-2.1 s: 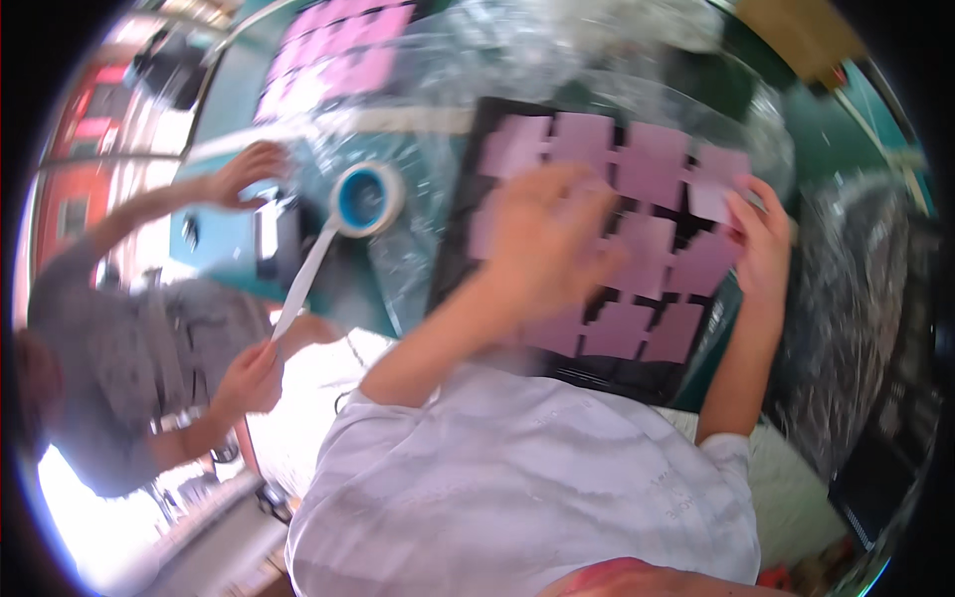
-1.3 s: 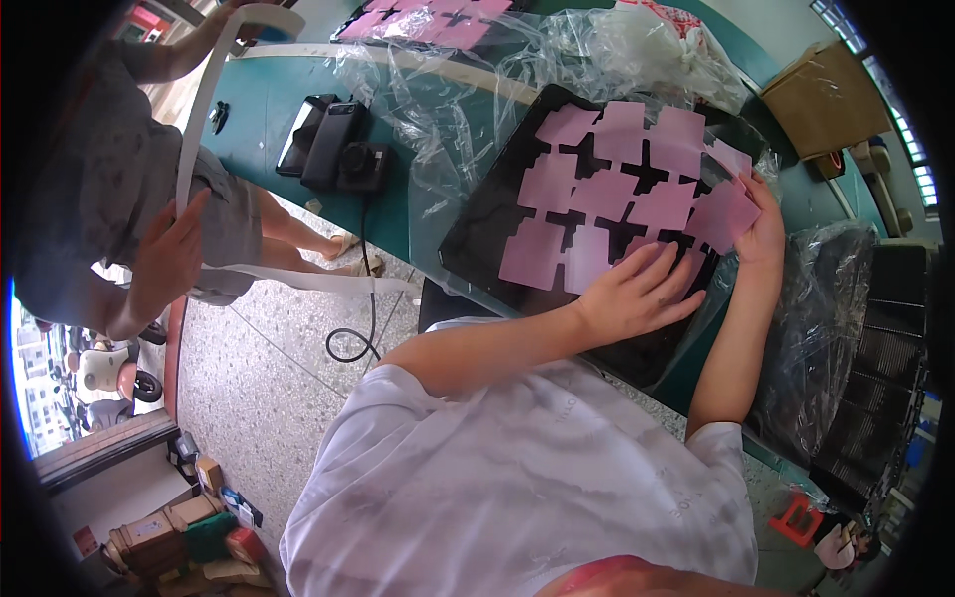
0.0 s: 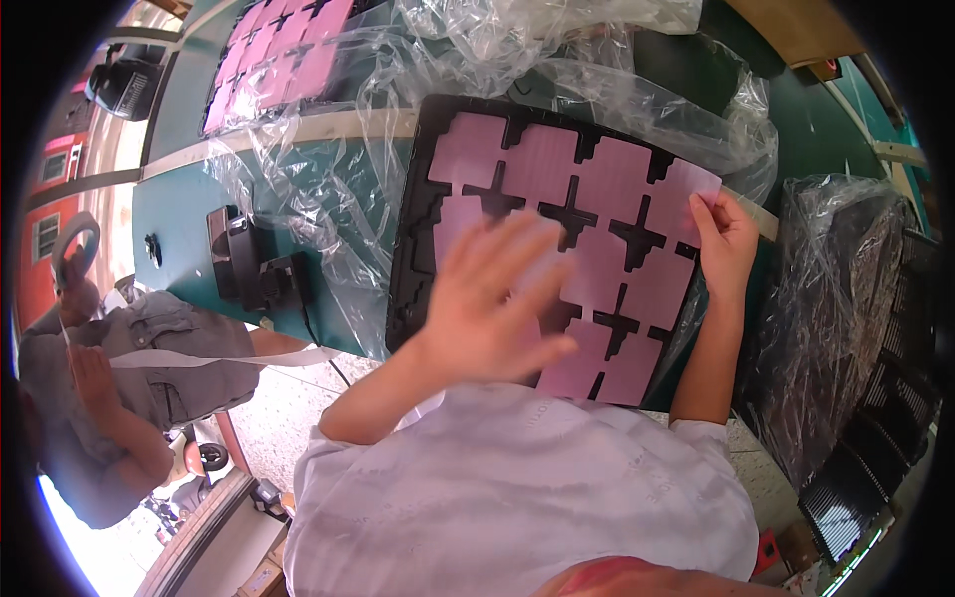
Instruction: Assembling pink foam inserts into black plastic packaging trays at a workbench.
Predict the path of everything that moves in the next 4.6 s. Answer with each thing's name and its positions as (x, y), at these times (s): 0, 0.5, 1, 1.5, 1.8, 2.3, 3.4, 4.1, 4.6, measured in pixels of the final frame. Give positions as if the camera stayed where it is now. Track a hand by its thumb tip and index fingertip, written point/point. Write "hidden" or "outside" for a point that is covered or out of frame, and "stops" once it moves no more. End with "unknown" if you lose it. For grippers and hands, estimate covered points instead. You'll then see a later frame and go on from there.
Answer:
pink die-cut foam insert sheet: (567, 254) (562, 259) (562, 258) (557, 267) (563, 252) (563, 250) (539, 244) stops
left hand: (564, 338)/(561, 259) (480, 217)/(473, 148) (493, 217)/(491, 147) (528, 272)/(525, 219) (451, 333)/(419, 322) (442, 339)/(435, 340) (423, 330)/(419, 340) stops
right hand: (692, 198)/(691, 192) (694, 200)/(693, 195) (696, 202)/(695, 201) (676, 202)/(684, 188) (685, 182)/(691, 171) (683, 175)/(684, 163) (699, 175)/(699, 165) stops

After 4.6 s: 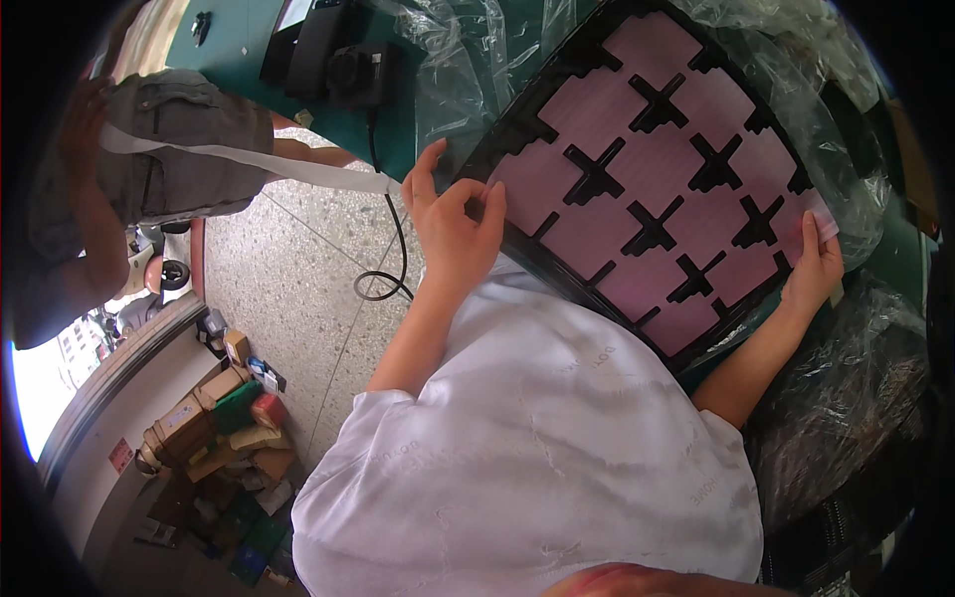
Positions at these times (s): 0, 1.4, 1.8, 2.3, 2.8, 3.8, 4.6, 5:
pink die-cut foam insert sheet: (657, 175) (654, 174) (653, 177) (677, 192) (675, 192) (680, 194) (684, 191) (688, 190)
left hand: (497, 193)/(485, 205) (564, 226)/(531, 163) (555, 230)/(521, 178) (717, 236)/(749, 164) (707, 201)/(716, 101) (716, 224)/(735, 135) (728, 252)/(761, 186) (738, 263)/(760, 173)

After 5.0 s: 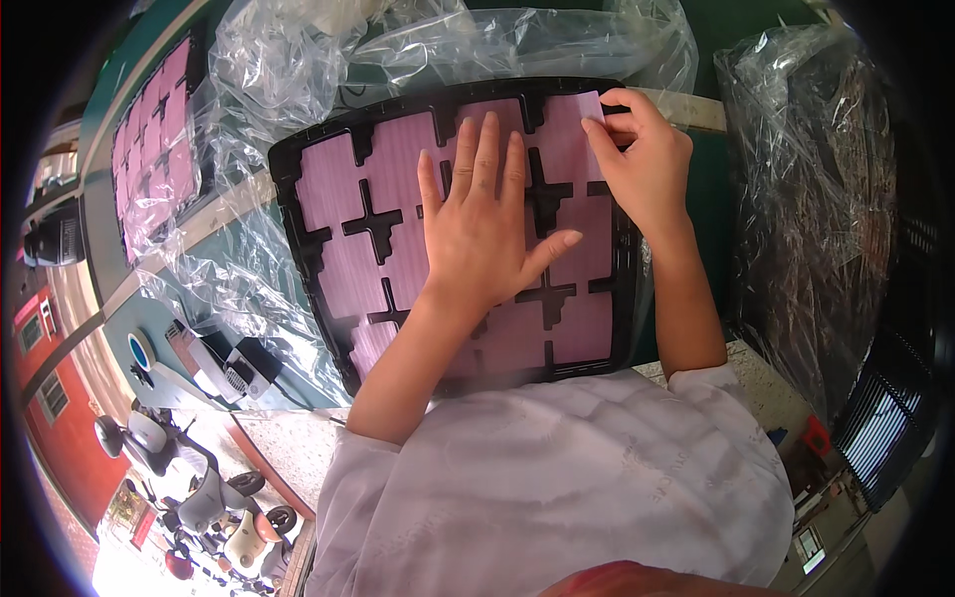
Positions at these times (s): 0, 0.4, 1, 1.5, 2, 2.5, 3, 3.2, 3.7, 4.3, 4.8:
pink die-cut foam insert sheet: (466, 242) (467, 242) (467, 241) (469, 239) (470, 241) (478, 276) (465, 252) (468, 252) (460, 258) stops
left hand: (575, 231)/(510, 134) (581, 232)/(527, 134) (589, 224)/(545, 130) (603, 220)/(558, 130) (596, 190)/(583, 127) (575, 304)/(589, 275) (548, 360)/(558, 333) (550, 362)/(562, 338) (567, 349)/(572, 324) (583, 334)/(585, 329) (584, 356)/(587, 353)
right hand: (589, 120)/(604, 101) (589, 122)/(604, 103) (590, 122)/(605, 102) (594, 118)/(615, 92) (640, 110)/(657, 99) (617, 334)/(626, 322) (595, 325)/(610, 322) (602, 318)/(611, 321) (637, 355)/(638, 352) (635, 333)/(635, 330) (605, 330)/(603, 349)

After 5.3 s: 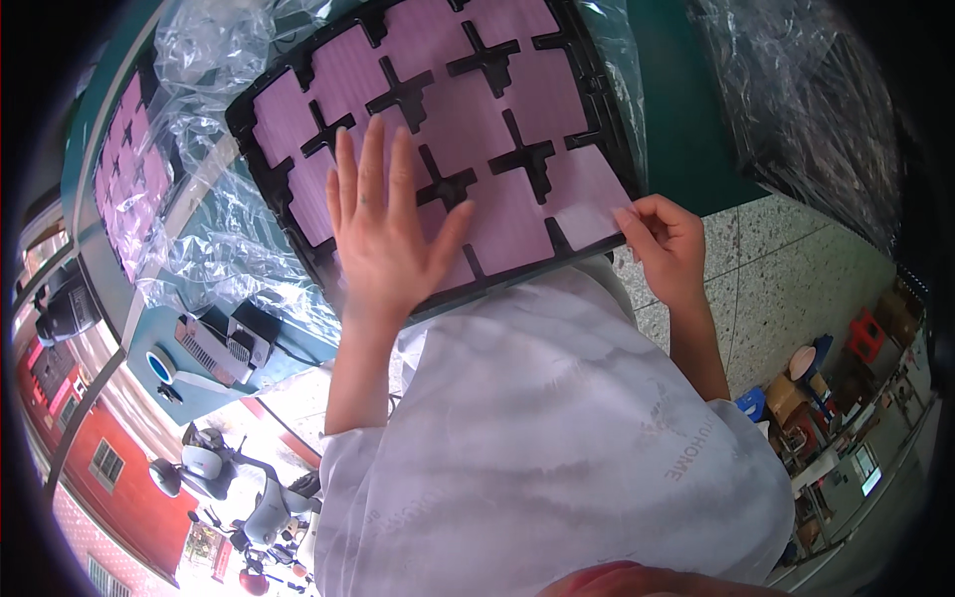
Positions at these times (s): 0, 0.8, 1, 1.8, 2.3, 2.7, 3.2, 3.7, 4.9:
left hand: (461, 200)/(408, 131) (476, 182)/(438, 109) (481, 181)/(448, 109) (456, 106)/(439, 49) (497, 126)/(447, 51) (503, 127)/(443, 51) (494, 124)/(441, 52) (508, 118)/(452, 46) (461, 279)/(413, 211)
right hand: (614, 216)/(618, 224) (568, 119)/(589, 87) (561, 111)/(578, 73) (568, 110)/(583, 74) (568, 122)/(584, 78) (566, 120)/(587, 76) (555, 108)/(573, 68) (524, 176)/(544, 79) (504, 289)/(474, 210)

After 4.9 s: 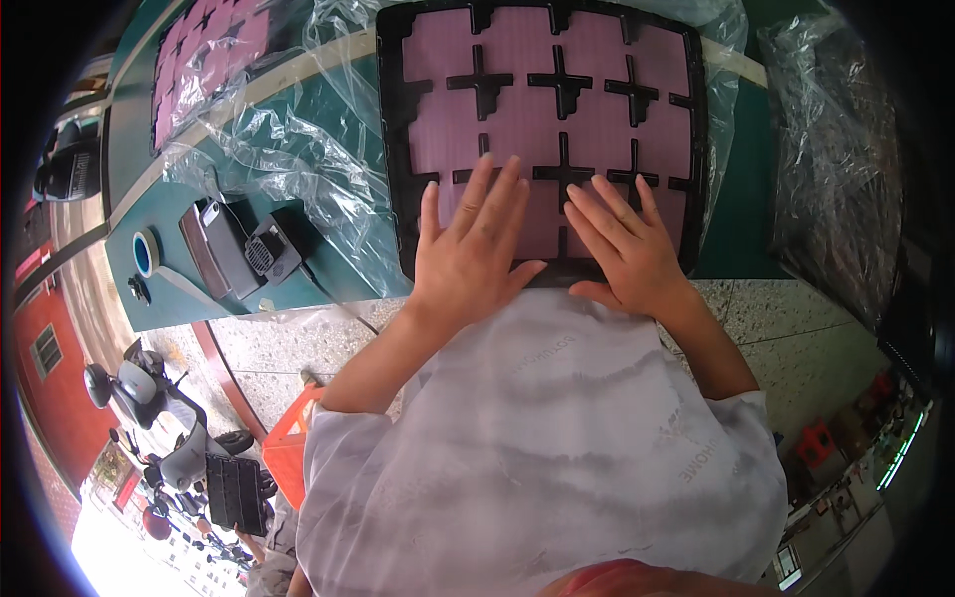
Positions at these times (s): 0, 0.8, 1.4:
left hand: (530, 264)/(518, 185) (553, 243)/(520, 170) (536, 253)/(525, 172)
right hand: (567, 285)/(571, 206) (590, 262)/(592, 206) (689, 225)/(698, 209)

